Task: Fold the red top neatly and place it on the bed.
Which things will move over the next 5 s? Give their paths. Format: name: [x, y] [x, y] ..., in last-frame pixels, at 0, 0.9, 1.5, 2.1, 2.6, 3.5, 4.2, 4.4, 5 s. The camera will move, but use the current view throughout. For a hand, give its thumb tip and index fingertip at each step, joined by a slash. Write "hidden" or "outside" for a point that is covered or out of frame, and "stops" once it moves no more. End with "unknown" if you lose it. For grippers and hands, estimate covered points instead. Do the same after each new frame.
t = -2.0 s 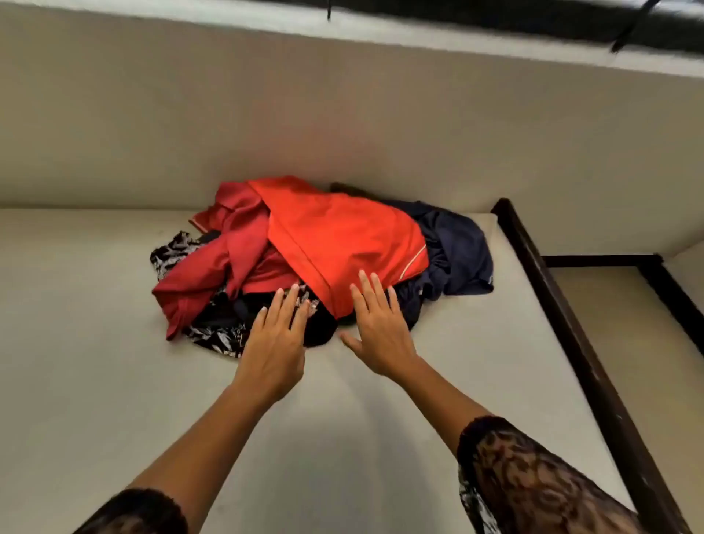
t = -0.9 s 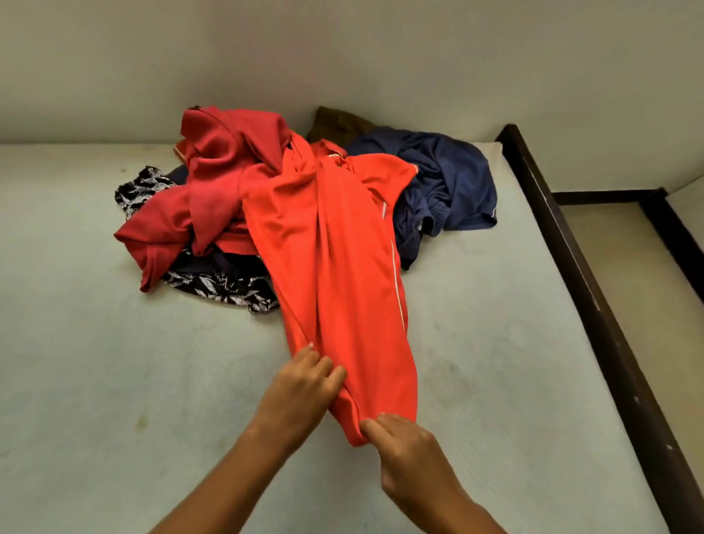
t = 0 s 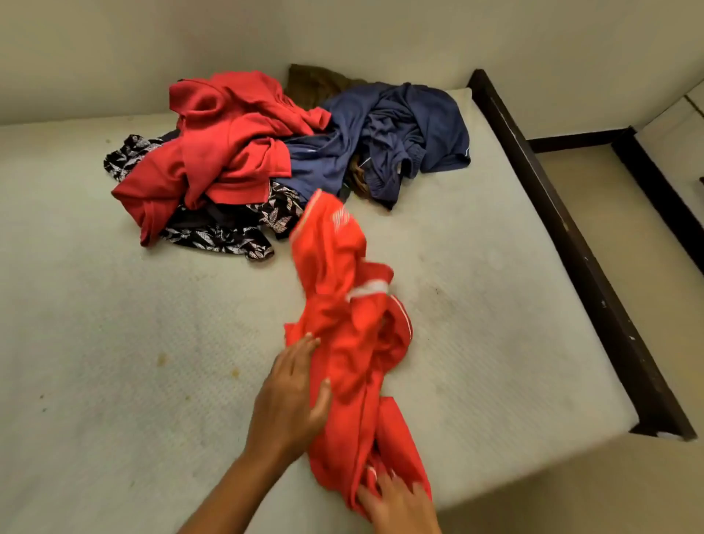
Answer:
red polo shirt with white trim: [352, 352] [368, 395] [346, 403] [401, 354] hidden hidden hidden hidden hidden
left hand: [326, 379]/[317, 340] [235, 372]/[213, 331] [272, 323]/[249, 303] [335, 178]/[317, 179] unknown
right hand: [361, 480]/[344, 456] [545, 389]/[561, 366] [391, 330]/[399, 328] [539, 230]/[537, 242] unknown

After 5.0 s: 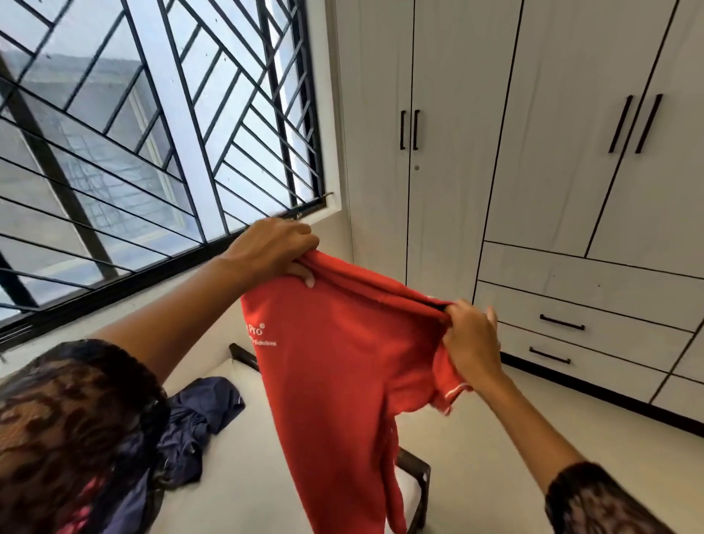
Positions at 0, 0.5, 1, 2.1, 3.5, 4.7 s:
red polo shirt with white trim: [339, 380] [364, 315] [348, 325] outside [265, 529] [281, 509]
left hand: [323, 282]/[307, 251] [313, 243]/[317, 237] [293, 310]/[299, 307] outside [304, 495]/[293, 484] outside
right hand: [459, 328]/[440, 313] [448, 275]/[441, 266] [410, 345]/[399, 332] outside [362, 483]/[346, 454] outside

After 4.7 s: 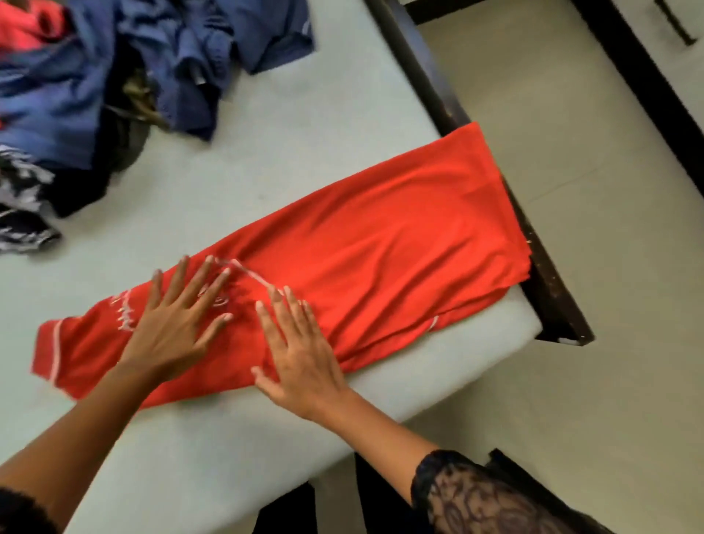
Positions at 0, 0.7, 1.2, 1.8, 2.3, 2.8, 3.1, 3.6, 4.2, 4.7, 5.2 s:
red polo shirt with white trim: [330, 270] [256, 300] [241, 320] [313, 293] [298, 311] [294, 344] [295, 327] [303, 319] [352, 314] [370, 293] [558, 249]
left hand: [233, 312]/[228, 272] [73, 337]/[37, 351] [51, 259]/[66, 258] [177, 343]/[208, 295] [147, 329]/[195, 317] [232, 299]/[251, 263] [233, 390]/[257, 328] [206, 355]/[256, 314] [304, 309]/[365, 263] [323, 284]/[376, 270] [519, 235]/[574, 233]
right hand: [256, 368]/[263, 301] [119, 401]/[102, 356] [177, 351]/[163, 352] [168, 389]/[217, 324] [169, 407]/[182, 338] [298, 404]/[303, 360] [282, 371]/[311, 339] [239, 405]/[246, 339] [379, 328]/[411, 292] [360, 356]/[351, 298] [559, 310]/[557, 259]

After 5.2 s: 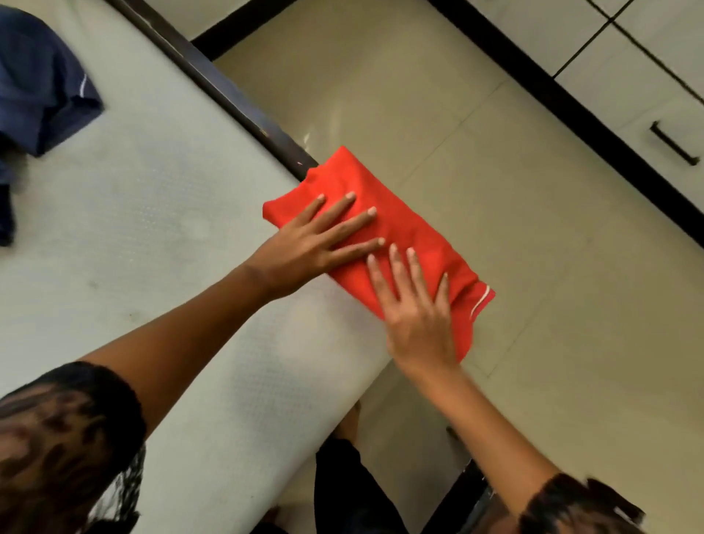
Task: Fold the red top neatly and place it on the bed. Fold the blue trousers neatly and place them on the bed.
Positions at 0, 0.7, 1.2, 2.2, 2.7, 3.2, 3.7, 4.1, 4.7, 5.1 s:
red polo shirt with white trim: [385, 242] [358, 293] [352, 281] stops
blue trousers with white piping: [39, 88] [39, 88] [39, 88] outside hidden hidden hidden hidden hidden hidden
left hand: [335, 247]/[377, 231] [249, 293]/[289, 247] outside outside unknown
right hand: [393, 303]/[376, 257] [310, 369]/[298, 300] outside outside unknown

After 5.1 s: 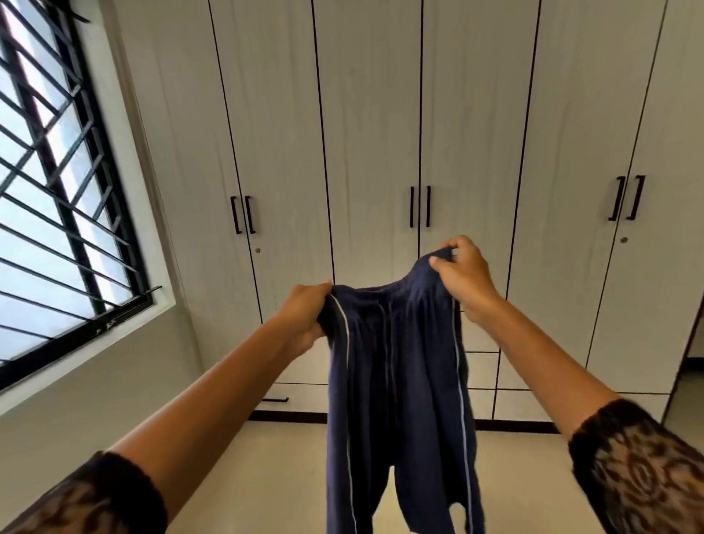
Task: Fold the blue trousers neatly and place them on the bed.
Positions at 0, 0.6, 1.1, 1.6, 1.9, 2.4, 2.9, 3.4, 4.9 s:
blue trousers with white piping: [398, 391] [383, 425] [421, 432] [387, 418] [349, 454] outside outside outside outside
left hand: [333, 285]/[345, 295] [430, 294]/[407, 217] [460, 290]/[412, 244] [400, 261]/[350, 219] [258, 318]/[230, 289] outside outside unknown
right hand: [434, 257]/[437, 246] [393, 290]/[406, 243] [421, 424]/[441, 371] [427, 452]/[443, 446] [413, 434]/[406, 431] [253, 499]/[240, 507] outside outside outside

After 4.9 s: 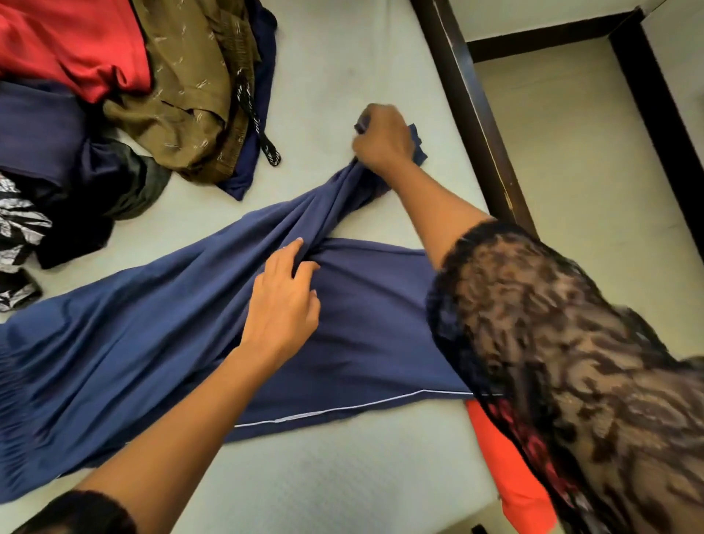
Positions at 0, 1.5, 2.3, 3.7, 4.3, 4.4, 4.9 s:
blue trousers with white piping: [236, 319] [254, 343] [164, 378] [159, 365] [74, 391] [80, 383] [99, 374]
left hand: [303, 303]/[306, 273] [312, 436]/[317, 392] [218, 427]/[226, 381] [236, 412]/[229, 352] [40, 461]/[26, 415] [76, 443]/[67, 392] [124, 393]/[109, 349]
right hand: [364, 133]/[362, 124] [490, 384]/[504, 368] [234, 359]/[242, 301] [271, 358]/[290, 312] [88, 387]/[113, 325] [105, 395]/[124, 331] [148, 367]/[175, 316]

